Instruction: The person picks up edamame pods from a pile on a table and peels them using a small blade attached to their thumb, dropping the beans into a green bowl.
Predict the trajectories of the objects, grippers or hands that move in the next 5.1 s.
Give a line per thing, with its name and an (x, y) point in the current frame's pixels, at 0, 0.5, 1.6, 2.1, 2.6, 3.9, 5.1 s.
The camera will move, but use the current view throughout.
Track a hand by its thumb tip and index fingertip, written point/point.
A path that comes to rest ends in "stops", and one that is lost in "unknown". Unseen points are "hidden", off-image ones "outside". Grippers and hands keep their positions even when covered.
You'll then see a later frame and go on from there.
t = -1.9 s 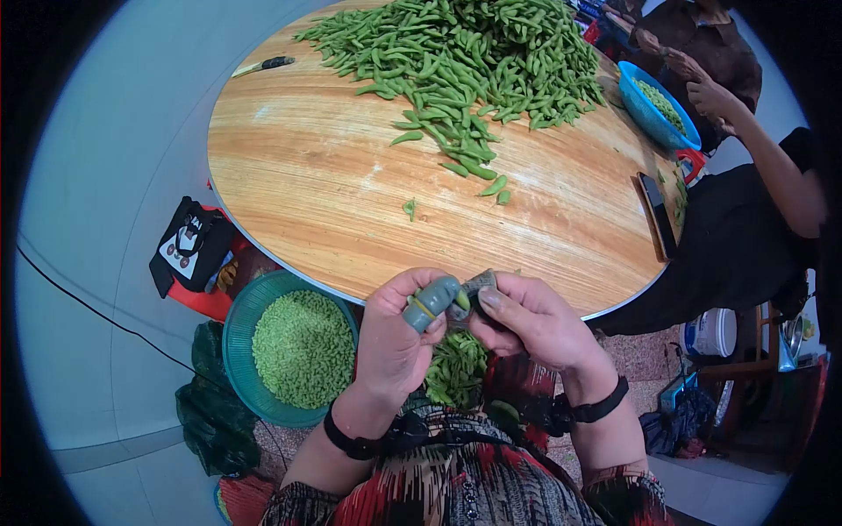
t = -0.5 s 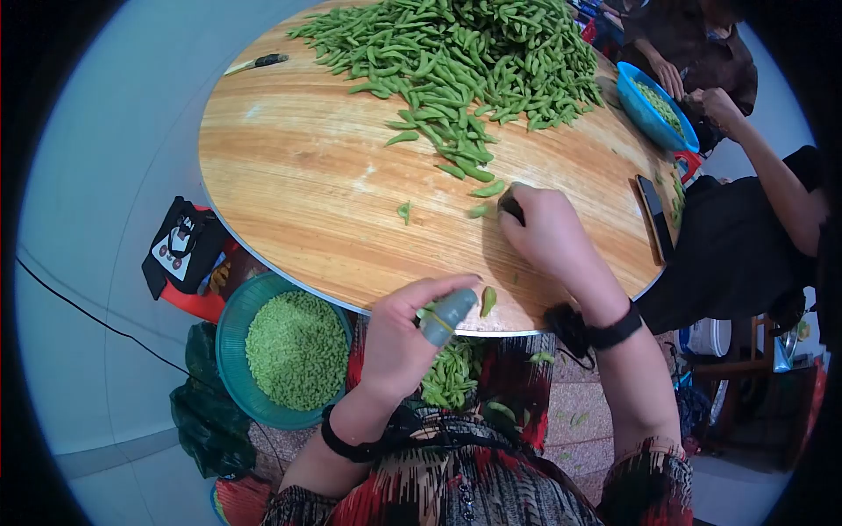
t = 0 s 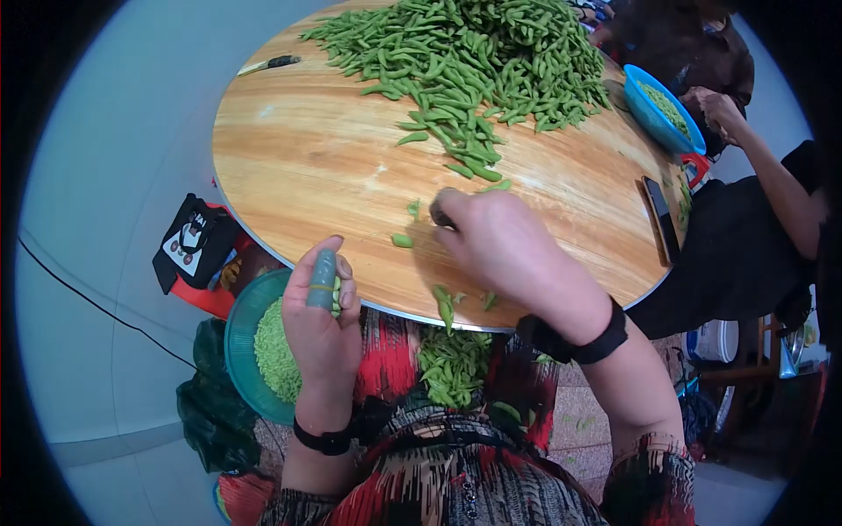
short edamame pod: (403, 241) (434, 284) (486, 298) (494, 296) (494, 296) hidden hidden
curved edamame pod: (497, 187) (497, 187) (497, 187) (494, 189) (487, 227) (476, 307) hidden
handful of shelled beans: (337, 296) hidden (428, 325) hidden hidden (428, 300) (453, 316)
left hand: (325, 262)/(334, 237) (416, 295)/(425, 258) (470, 333)/(475, 316) (437, 283)/(449, 259) (451, 287)/(456, 276) (465, 289)/(472, 286) (461, 327)/(451, 231)
right hand: (444, 230)/(454, 217) (440, 284)/(453, 307) (486, 314)/(475, 334) (505, 201)/(507, 196) (514, 241)/(524, 234) (496, 307)/(490, 330) (478, 294)/(487, 252)

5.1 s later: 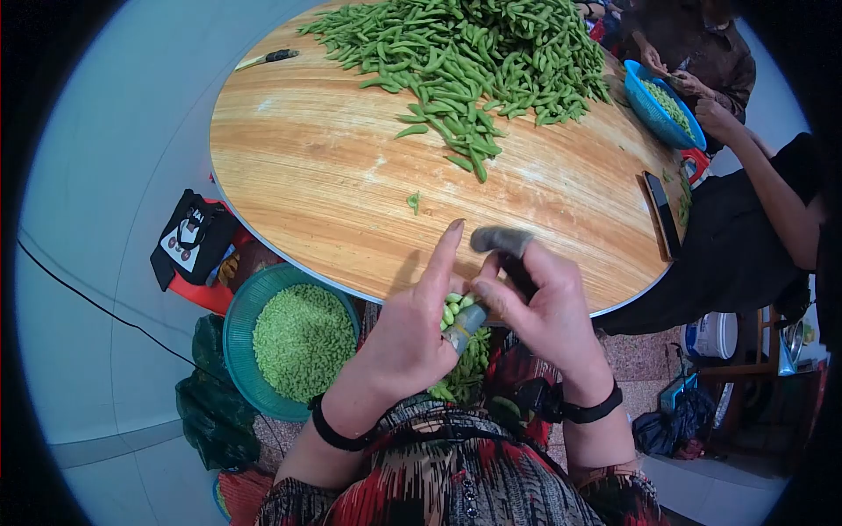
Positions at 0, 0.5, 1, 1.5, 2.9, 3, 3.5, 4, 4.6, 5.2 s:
green edamame pod: hidden hidden (444, 299) (444, 299) (456, 278) (454, 280) (444, 273) (441, 273) (426, 258) (457, 263)
handful of shelled beans: (454, 309) (424, 334) hidden hidden hidden hidden hidden hidden hidden hidden
left hand: (463, 321)/(452, 223) (462, 342)/(477, 311) (298, 338)/(291, 325) (349, 297)/(356, 274) (442, 304)/(431, 223) (438, 308)/(432, 221) (451, 293)/(462, 267) (449, 291)/(450, 278) (417, 266)/(428, 238) (431, 252)/(456, 237)
right hand: (480, 287)/(489, 244) (476, 295)/(467, 276) (514, 277)/(511, 267) (506, 180)/(513, 170) (499, 277)/(509, 281) (481, 294)/(500, 297) (477, 299)/(473, 303) (466, 298)/(452, 319) (461, 257)/(454, 277) (468, 257)/(465, 284)

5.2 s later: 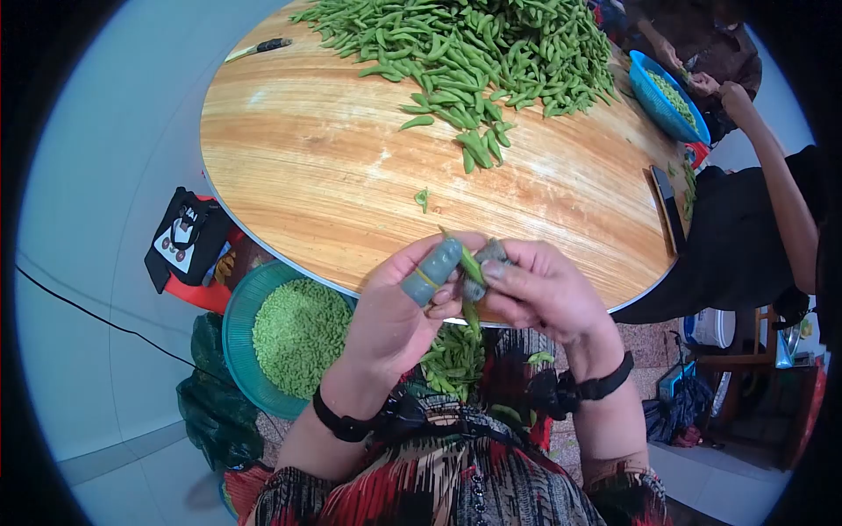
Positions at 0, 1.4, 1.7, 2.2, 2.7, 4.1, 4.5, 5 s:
green edamame pod: (471, 267) (426, 253) hidden hidden hidden hidden hidden hidden
green edamame pod: (471, 317) (471, 317) (474, 298) (494, 276) (480, 278) (495, 255) (504, 281) (476, 256)
handful of shelled beans: hidden hidden hidden (445, 298) (427, 294) hidden hidden (443, 267)
left hand: (449, 260)/(474, 243) (416, 244)/(429, 234) (457, 296)/(482, 267) (480, 293)/(491, 262) (469, 292)/(470, 281) (473, 282)/(488, 221) (478, 291)/(504, 232) (456, 278)/(459, 254)
right hand: (488, 266)/(484, 293) (485, 163)/(493, 168) (505, 185)/(510, 182) (520, 284)/(516, 289) (513, 295)/(501, 323) (494, 259)/(500, 262) (502, 253)/(495, 258) (498, 234)/(495, 238)

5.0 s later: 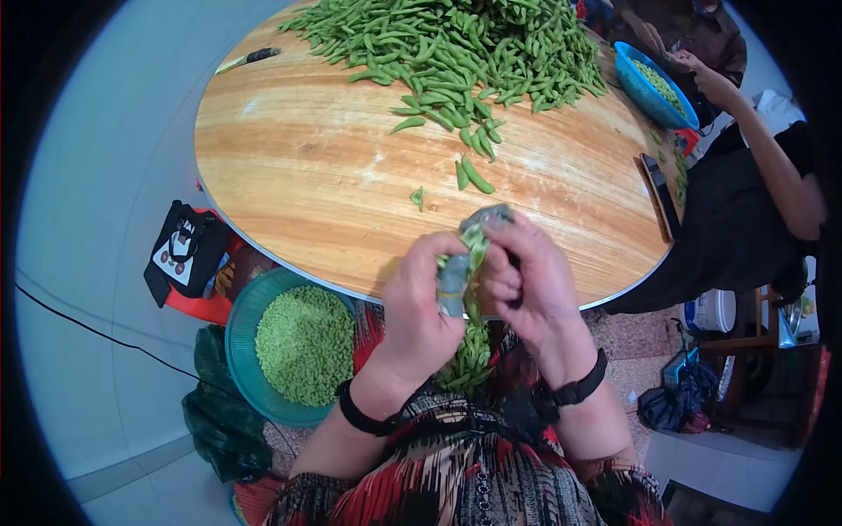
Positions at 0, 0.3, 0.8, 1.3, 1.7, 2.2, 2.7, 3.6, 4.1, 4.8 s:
long edamame pod: (476, 176) (476, 176) (474, 174) (488, 269) (494, 291) (451, 230) (455, 207) hidden hidden hidden
small edamame pod: (460, 176) (460, 176) (460, 176) (460, 176) (460, 176) (460, 176) (460, 176) (456, 183) (439, 277) (462, 296)
handful of shelled beans: (442, 262) hidden hidden hidden (444, 284) (436, 243) (361, 276) (261, 324) hidden hidden
left hand: (456, 272)/(456, 247) (352, 248)/(357, 242) (386, 250)/(396, 235) (466, 250)/(478, 240) (474, 267)/(479, 260) (468, 242)/(468, 216) (451, 232)/(458, 196) (244, 300)/(243, 274) (411, 271)/(419, 249) (449, 277)/(452, 282)
right hand: (493, 226)/(491, 230) (468, 280)/(472, 268) (485, 189)/(501, 183) (516, 265)/(511, 297) (508, 275)/(505, 298) (487, 240)/(494, 255) (460, 256)/(476, 247) (450, 199)/(478, 195) (444, 285)/(469, 268) (479, 288)/(476, 314)

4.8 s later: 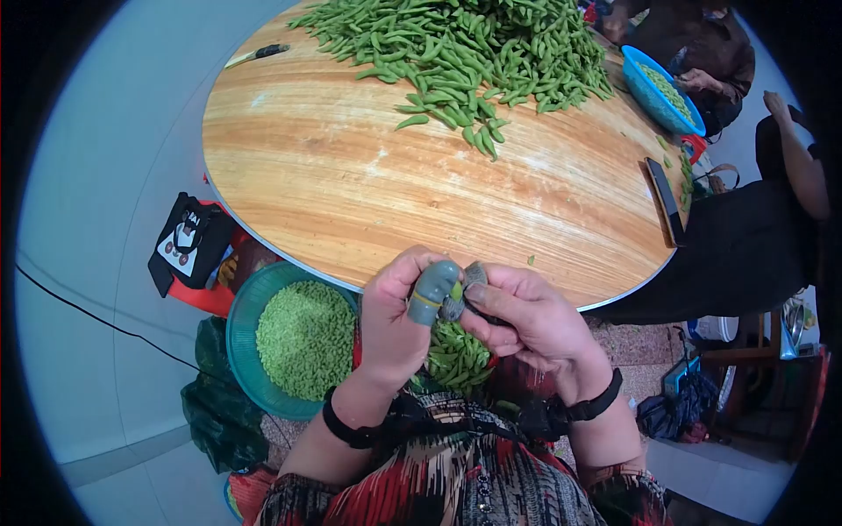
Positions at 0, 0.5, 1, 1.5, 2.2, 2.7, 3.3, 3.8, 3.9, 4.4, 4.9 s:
small edamame pod: (457, 291) (440, 249) hidden hidden hidden hidden hidden hidden hidden hidden hidden
bunch of edamame pods: (449, 92) (449, 92) (449, 92) (454, 78) (464, 154) (451, 146) stops
green edamame pod: hidden hidden hidden hidden hidden hidden (552, 205) (512, 279) (509, 286) (485, 250) hidden
left hand: (446, 272)/(448, 277) (427, 265)/(436, 240) (303, 355)/(296, 322) (387, 34)/(370, 26) (476, 113)/(477, 93) (459, 190)/(461, 156) (507, 282)/(505, 261) (504, 261)/(507, 253) (504, 276)/(503, 272) (505, 263)/(509, 252) (479, 266)/(493, 225)
right hand: (475, 283)/(471, 310) (466, 252)/(466, 274) (482, 298)/(475, 280) (556, 81)/(565, 70) (509, 124)/(509, 95) (573, 211)/(567, 195) (560, 213)/(565, 214) (532, 285)/(521, 304) (526, 289)/(511, 304) (515, 272)/(518, 279) (487, 286)/(499, 279)

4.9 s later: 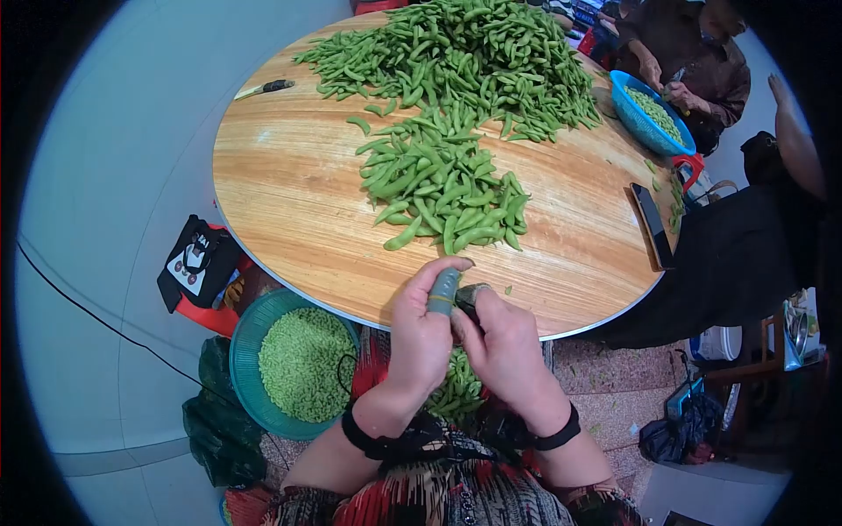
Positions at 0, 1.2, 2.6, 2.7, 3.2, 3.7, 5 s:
green edamame pod: hidden hidden (485, 340) (482, 334) (406, 302) hidden hidden
green edamame pod: hidden hidden hidden hidden hidden (424, 238) (483, 330)
left hand: (453, 296)/(465, 258) (471, 301)/(467, 283) (472, 327)/(485, 316) (470, 330)/(478, 318) (404, 322)/(407, 284) (438, 350)/(450, 313) (478, 305)/(487, 317)
right hand: (458, 314)/(470, 308) (520, 245)/(525, 231) (497, 335)/(482, 339) (491, 331)/(476, 337) (440, 262)/(444, 260) (442, 245)/(448, 237) (497, 327)/(480, 333)

